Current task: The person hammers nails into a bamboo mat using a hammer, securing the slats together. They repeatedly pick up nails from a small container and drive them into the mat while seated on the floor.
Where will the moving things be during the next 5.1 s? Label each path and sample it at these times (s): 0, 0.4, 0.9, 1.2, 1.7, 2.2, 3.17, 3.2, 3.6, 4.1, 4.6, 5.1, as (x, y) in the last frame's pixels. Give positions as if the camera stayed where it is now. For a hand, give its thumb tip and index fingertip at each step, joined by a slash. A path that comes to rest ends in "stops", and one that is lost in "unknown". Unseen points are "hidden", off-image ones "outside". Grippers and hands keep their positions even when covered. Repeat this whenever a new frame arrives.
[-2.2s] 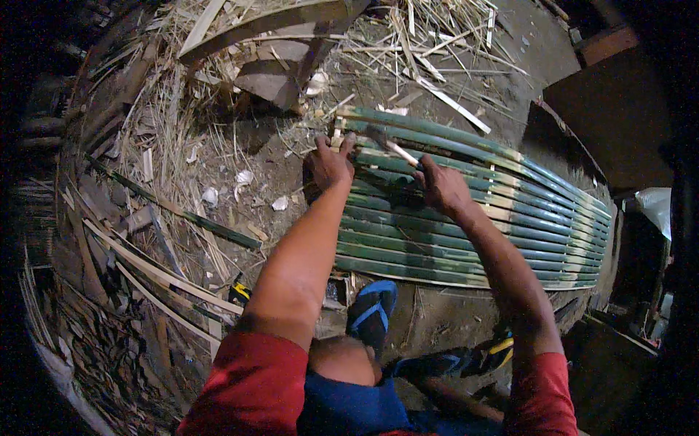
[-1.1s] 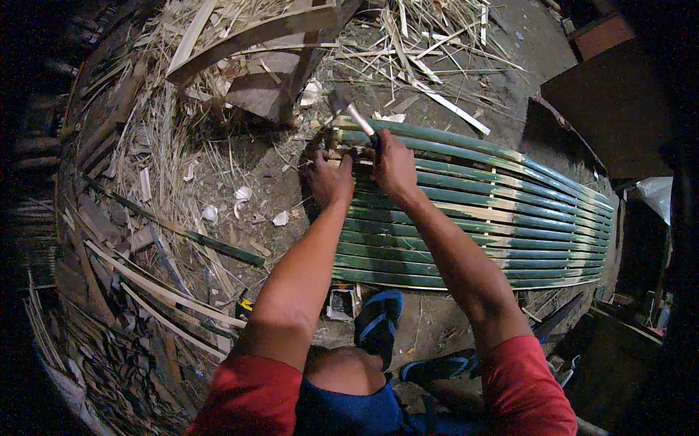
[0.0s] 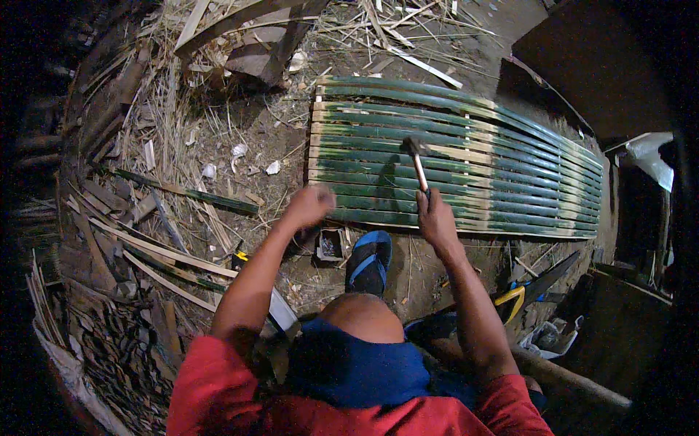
claw hammer: (421, 174) (414, 201) (472, 182) (475, 183) (503, 128) (491, 136) (504, 122) (515, 121) (469, 167) (391, 183) (393, 186) (375, 161)
left hand: (332, 199)/(327, 197) (327, 241)/(327, 240) (410, 161)/(414, 155) (464, 103)/(463, 101) (461, 109)/(459, 106) (446, 107)/(448, 97) (437, 115)/(437, 108) (436, 116)/(436, 109) (375, 152)/(377, 145) (325, 239)/(324, 237) (326, 241)/(327, 231) (310, 106)/(307, 105)
right hand: (417, 193)/(425, 194) (414, 224)/(421, 227) (464, 201)/(464, 204) (473, 200)/(474, 206) (501, 148)/(502, 151) (489, 155)/(489, 162) (495, 148)/(498, 148) (499, 147)/(503, 146) (464, 187)/(466, 190) (392, 205)/(399, 205) (394, 207)/(401, 206) (381, 181)/(388, 180)

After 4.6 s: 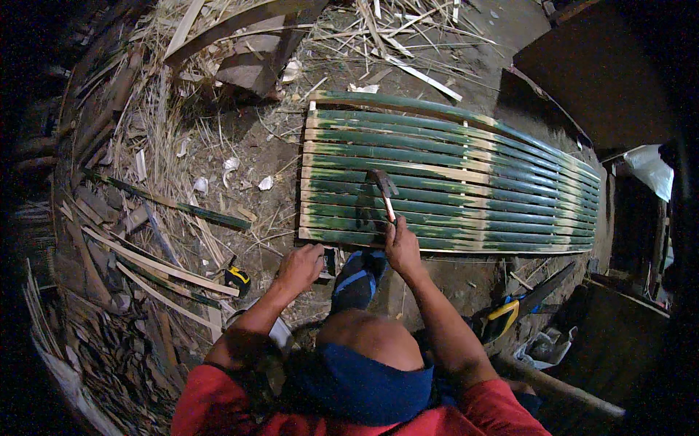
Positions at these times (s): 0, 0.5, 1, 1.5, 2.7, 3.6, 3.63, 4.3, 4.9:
claw hammer: (388, 204) (370, 179) (331, 121) (372, 132) (335, 103) (449, 203) (453, 202) (499, 160) (488, 130)
left hand: (320, 260)/(320, 249) (304, 120)/(300, 118) (308, 116)/(307, 115) (330, 112)/(306, 115) (332, 122)/(310, 127) (324, 262)/(321, 257) (330, 258)/(328, 252) (460, 112)/(457, 108) (454, 113)/(454, 103)
right hand: (389, 225)/(396, 224) (376, 200)/(383, 199) (343, 139)/(352, 141) (380, 154)/(387, 158) (347, 120)/(360, 121) (446, 226)/(446, 229) (450, 225)/(449, 228) (496, 185)/(495, 188) (489, 149)/(490, 156)

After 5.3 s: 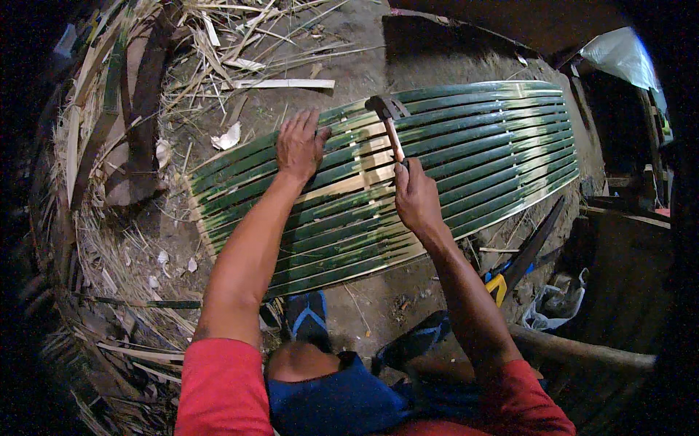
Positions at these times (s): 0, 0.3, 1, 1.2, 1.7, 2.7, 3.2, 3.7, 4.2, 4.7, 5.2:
claw hammer: (393, 135) (396, 127) (389, 139) (419, 151) (374, 122) (299, 238) (243, 196) (235, 175) (196, 186) (189, 174) (196, 171)
left hand: (325, 129)/(316, 110) (323, 130)/(314, 113) (320, 135)/(317, 114) (319, 136)/(317, 115) (317, 135)/(315, 112) (267, 312)/(262, 309) (194, 182)/(193, 183) (194, 173)/(192, 175) (194, 176)/(193, 176) (195, 170)/(191, 175) (209, 167)/(190, 180)
right hand: (400, 165)/(404, 167) (397, 163)/(401, 162) (391, 170)/(394, 166) (399, 180)/(402, 161) (385, 152)/(394, 153) (311, 264)/(320, 257) (269, 201)/(272, 183) (259, 163)/(254, 154) (216, 205)/(220, 195) (207, 191)/(216, 184) (207, 191)/(215, 185)

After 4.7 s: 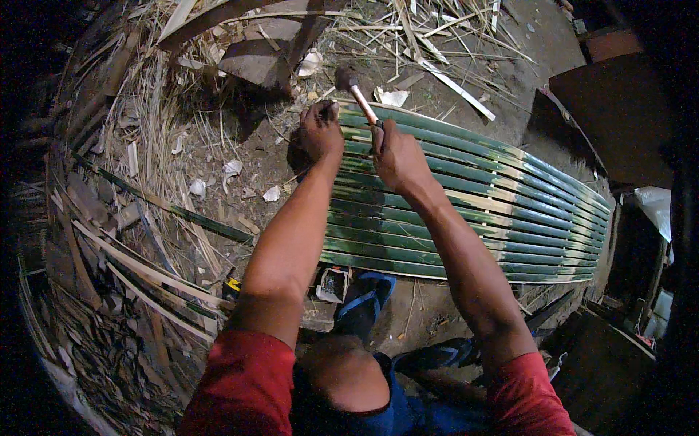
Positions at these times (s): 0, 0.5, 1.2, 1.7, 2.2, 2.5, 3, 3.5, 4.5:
claw hammer: (363, 105) (375, 107) (352, 201) (202, 356) (196, 410) (188, 393) (188, 392) (173, 349) (189, 385)
wide green bamboo slat: hidden hidden hidden (253, 385) (253, 385) (262, 430) (227, 401) (168, 362) (188, 326)
pale bamboo slat: hidden hidden hidden (207, 406) (206, 424) (206, 424) (206, 424) (206, 424) hidden
pale bamboo slat: hidden hidden hidden hidden outside outside (241, 413) (188, 417) (214, 358)
left hand: (339, 103)/(326, 104) (360, 110)/(318, 107) (252, 216)/(240, 202) (213, 350)/(208, 347) (265, 357)/(256, 353) (267, 365)/(254, 359) (243, 380)/(230, 368) (173, 323)/(167, 306) (203, 340)/(193, 325)
right hand: (375, 133)/(385, 132) (378, 133)/(383, 133) (371, 231)/(374, 210) (222, 365)/(213, 351) (197, 410)/(193, 401) (198, 398)/(193, 389) (196, 397)/(191, 389) (213, 378)/(197, 355) (264, 417)/(254, 401)

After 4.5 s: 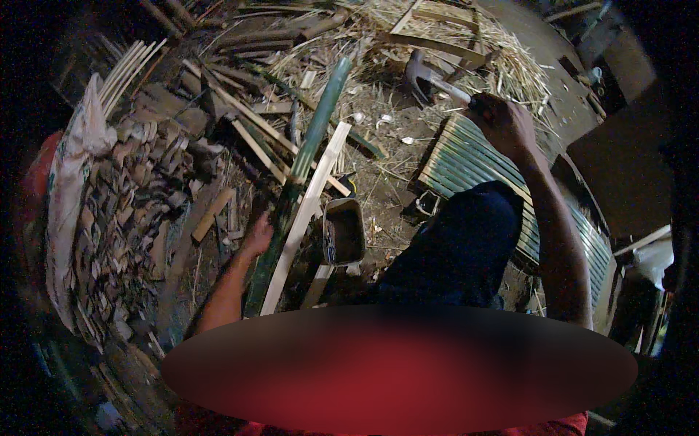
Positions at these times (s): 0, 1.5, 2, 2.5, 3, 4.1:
claw hammer: (450, 90) (561, 208) (585, 206) (604, 197) (549, 175) (547, 187)
bamboo slat mat: (524, 196) (532, 212) (535, 206) (519, 183) (453, 161) (462, 167)
wide green bamboo slat: (295, 185) (543, 157) (567, 149) (565, 134) (473, 127) (457, 132)
pale bamboo slat: (303, 218) hidden hidden hidden (337, 167) (337, 167)
left hand: (269, 228)/(267, 213) (524, 172)/(527, 164) (548, 181)/(550, 168) (486, 142)/(499, 127) (413, 120)/(418, 115) (342, 244)/(341, 244)
right hand: (471, 115)/(474, 102) (549, 220)/(554, 218) (573, 214)/(576, 216) (590, 221)/(600, 207) (545, 204)/(553, 191) (547, 200)/(552, 183)

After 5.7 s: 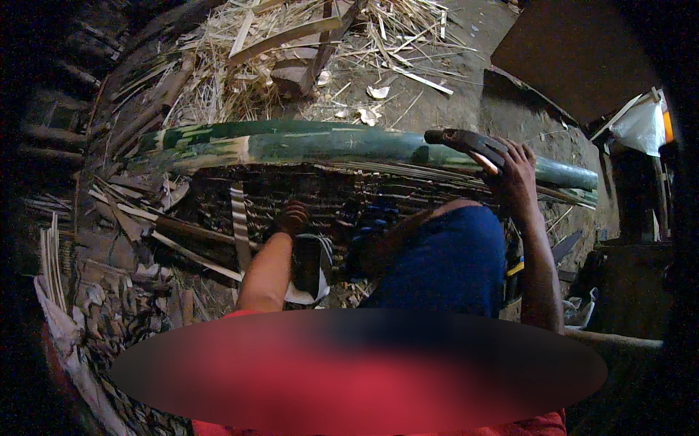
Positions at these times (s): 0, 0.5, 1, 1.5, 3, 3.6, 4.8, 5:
claw hammer: (481, 158) (479, 156) (463, 151) (598, 171) (600, 203) (603, 239) (604, 238) (600, 243)
wide green bamboo slat: (360, 145) (363, 147) (407, 143) (499, 160) (533, 162) (531, 163) (527, 160) (525, 156)
left hand: (307, 211)/(302, 207) (307, 212)/(302, 204) (338, 180)/(336, 167) (429, 128)/(429, 118) (595, 183)/(594, 176) (588, 195)/(591, 191) (578, 202)/(590, 189) (560, 203)/(586, 187)
right hand: (488, 170)/(490, 140) (485, 167)/(490, 139) (478, 160)/(486, 129) (578, 182)/(585, 174) (590, 193)/(583, 193) (588, 253)/(603, 244) (589, 249)/(587, 248) (585, 254)/(594, 248)

